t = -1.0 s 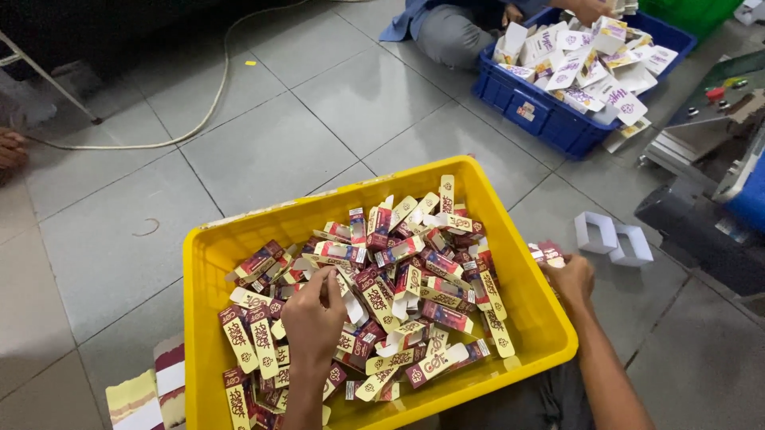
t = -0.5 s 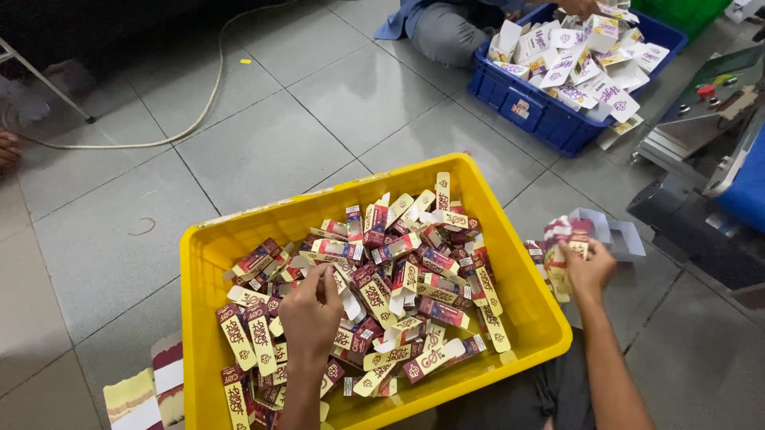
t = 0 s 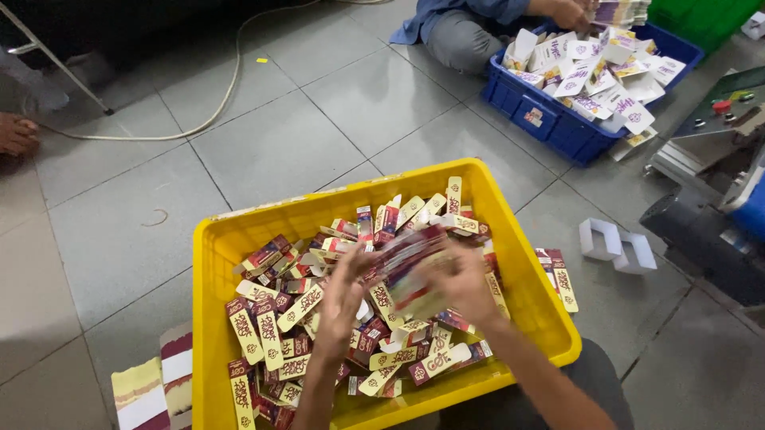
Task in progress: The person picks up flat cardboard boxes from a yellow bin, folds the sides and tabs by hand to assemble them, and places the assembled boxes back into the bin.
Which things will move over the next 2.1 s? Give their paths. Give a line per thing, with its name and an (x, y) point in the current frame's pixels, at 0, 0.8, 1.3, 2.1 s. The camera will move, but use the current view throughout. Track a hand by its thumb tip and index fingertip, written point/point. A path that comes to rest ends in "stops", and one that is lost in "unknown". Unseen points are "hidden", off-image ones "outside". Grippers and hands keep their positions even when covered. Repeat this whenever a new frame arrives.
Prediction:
stack of flat maroon and cream cartons: (412, 271) (342, 263) (343, 274) (326, 272)
single maroon and cream carton: hidden hidden (370, 255) (398, 253)
left hand: (363, 285)/(364, 239) (360, 287)/(353, 283) (370, 284)/(354, 284) (350, 262)/(347, 259)
right hand: (420, 273)/(412, 250) (360, 278)/(360, 237) (395, 277)/(380, 230) (378, 286)/(383, 239)

